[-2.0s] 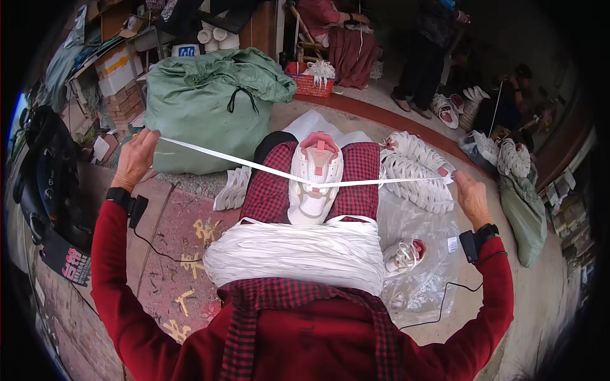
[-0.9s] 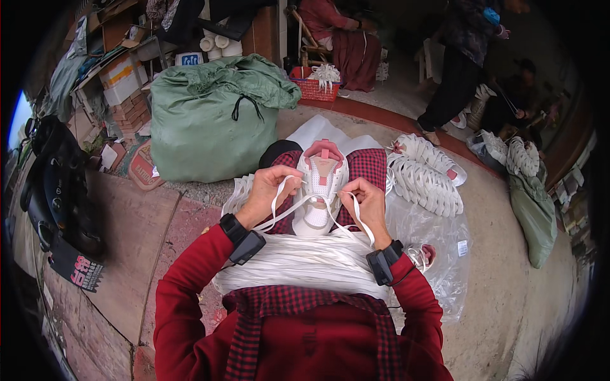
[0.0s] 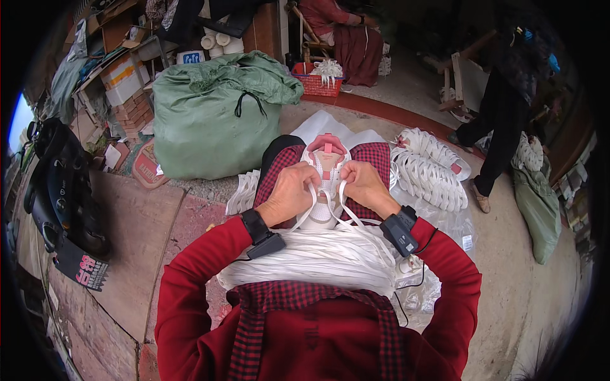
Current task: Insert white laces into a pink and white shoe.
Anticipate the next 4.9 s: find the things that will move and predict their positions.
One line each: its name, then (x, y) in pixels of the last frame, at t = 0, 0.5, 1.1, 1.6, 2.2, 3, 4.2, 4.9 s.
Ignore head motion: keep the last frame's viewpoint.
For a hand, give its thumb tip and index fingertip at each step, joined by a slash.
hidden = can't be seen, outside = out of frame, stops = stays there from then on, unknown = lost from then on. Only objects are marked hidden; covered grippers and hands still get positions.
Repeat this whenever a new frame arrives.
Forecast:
white shoelace: (323, 191) (319, 194) (324, 191) (322, 192) (341, 192) (331, 187) (325, 183) (326, 182)
left hand: (313, 186)/(316, 180) (304, 183)/(318, 177) (303, 187)/(312, 182) (312, 187)/(305, 183) (321, 185)/(318, 183) (334, 167)/(338, 173) (261, 160)/(260, 143) (314, 199)/(301, 183)
right hand: (343, 190)/(341, 185) (327, 191)/(328, 175) (347, 182)/(336, 174) (335, 185)/(337, 180) (332, 137)/(330, 147) (335, 146)/(331, 144) (405, 180)/(403, 170) (375, 155)/(382, 167)

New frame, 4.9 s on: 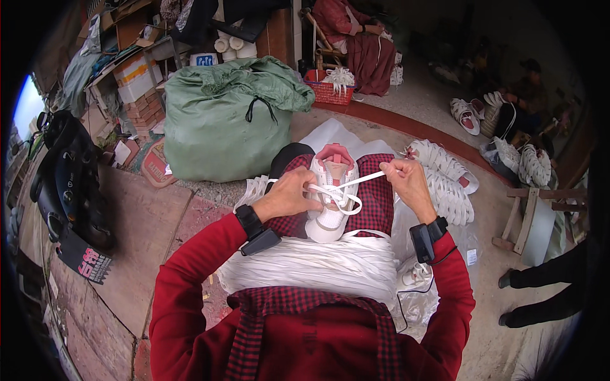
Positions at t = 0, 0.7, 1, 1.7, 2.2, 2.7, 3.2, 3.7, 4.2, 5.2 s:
left hand: (321, 208)/(308, 191) (318, 202)/(313, 189) (317, 185)/(312, 177) (256, 159)/(248, 165) (322, 189)/(311, 179) (307, 185)/(298, 181) (168, 137)/(167, 132) (119, 137)/(119, 126) (331, 178)/(336, 181) (304, 169)/(308, 169)
right hand: (383, 167)/(390, 179) (365, 198)/(361, 191) (373, 191)/(373, 185) (346, 203)/(339, 186) (348, 186)/(355, 184) (358, 183)/(367, 183) (476, 176)/(474, 172) (526, 184)/(526, 175) (349, 190)/(353, 187) (348, 193)/(349, 180)

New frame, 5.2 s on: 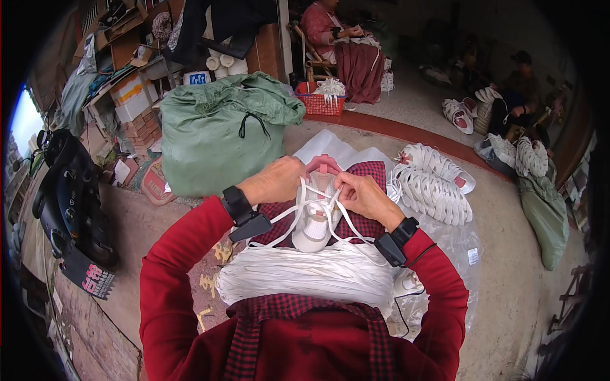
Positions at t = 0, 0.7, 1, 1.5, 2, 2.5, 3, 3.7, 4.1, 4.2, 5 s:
left hand: (295, 182)/(300, 181) (322, 175)/(330, 176) (326, 181)/(332, 182) (309, 166)/(308, 173) (324, 182)/(321, 183) (331, 177)/(325, 181) (333, 177)/(327, 182) (290, 169)/(299, 170) (277, 181)/(278, 180) (277, 183)/(279, 181) (296, 200)/(298, 193)
right hand: (340, 202)/(340, 189) (340, 189)/(337, 191) (338, 193)/(336, 190) (340, 197)/(341, 194) (343, 197)/(345, 196) (334, 197)/(335, 195) (337, 190)/(340, 184) (337, 193)/(338, 187) (328, 194)/(329, 188) (330, 194)/(331, 186) (324, 177)/(326, 176)

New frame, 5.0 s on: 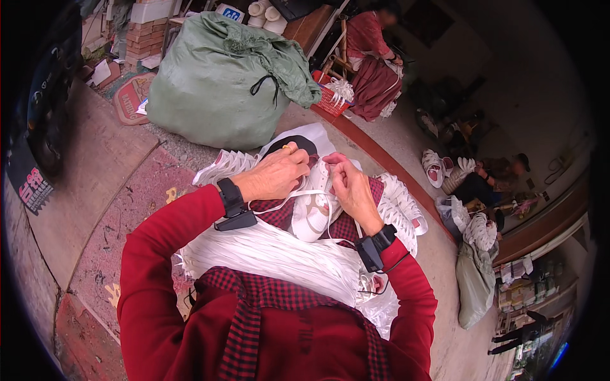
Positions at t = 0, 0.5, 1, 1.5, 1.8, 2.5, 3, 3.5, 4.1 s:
left hand: (296, 182)/(301, 176) (227, 117)/(228, 113) (297, 192)/(304, 181) (167, 148)/(170, 139) (125, 138)/(123, 130) (237, 130)/(247, 126) (305, 181)/(312, 178) (301, 185)/(313, 181) (305, 180)/(319, 168)
right hand: (333, 173)/(334, 173) (341, 173)/(340, 170) (337, 184)/(335, 180) (326, 187)/(329, 182) (328, 171)/(329, 171) (322, 186)/(328, 184) (327, 181)/(322, 178) (324, 177)/(318, 170) (319, 181)/(319, 168)

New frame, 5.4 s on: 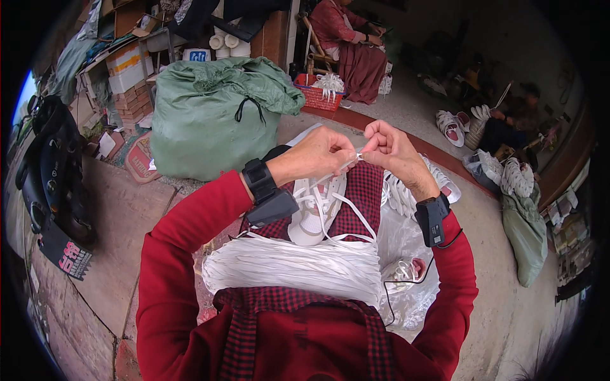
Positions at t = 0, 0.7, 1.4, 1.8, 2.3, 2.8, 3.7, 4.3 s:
white shoelace: (319, 193) (306, 191) (317, 197) (318, 198) (321, 200) (321, 202) (333, 195) (325, 195)
left hand: (350, 156)/(347, 164) (292, 181)/(294, 183) (307, 190)/(305, 188) (310, 187)/(308, 184) (318, 192)/(313, 190) (318, 189)/(327, 148) (325, 183)/(332, 169) (293, 217)/(294, 206)
right hand: (364, 158)/(366, 141) (314, 154)/(311, 162) (322, 182)/(317, 175) (326, 180)/(317, 175) (326, 195)/(317, 172) (329, 194)/(329, 166) (389, 196)/(392, 192) (366, 181)/(367, 180)

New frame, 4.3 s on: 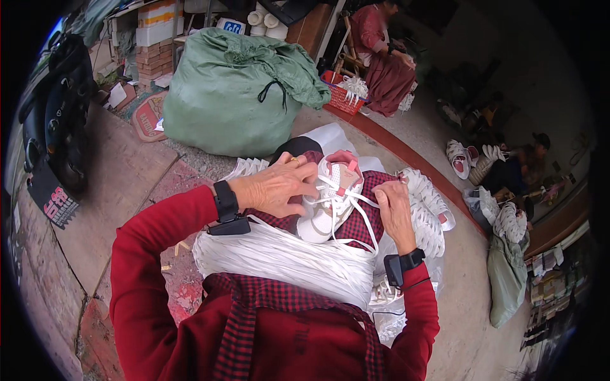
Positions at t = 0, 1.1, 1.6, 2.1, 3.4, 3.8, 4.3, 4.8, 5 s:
pink and white sneaker: (329, 197) (328, 196) (323, 195) (322, 193) (332, 197) (327, 198) (325, 199) (315, 193) (343, 199)
white shoelace: (335, 195) (333, 195) (318, 184) (312, 182) (335, 193) (332, 195) (329, 198) (321, 191) (347, 195)
left hand: (301, 210)/(305, 200) (322, 183)/(314, 178) (205, 107)/(202, 105) (174, 99)/(171, 96) (330, 170)/(331, 166) (327, 178)/(319, 171) (329, 181)/(322, 172) (319, 178)/(316, 163) (337, 182)/(324, 171)
right hand: (379, 192)/(379, 191) (357, 175)/(356, 170) (344, 178)/(346, 175) (342, 178)/(344, 175) (366, 176)/(359, 172) (352, 193)/(350, 191) (339, 199)/(343, 198) (330, 189)/(338, 190) (360, 192)/(363, 191)

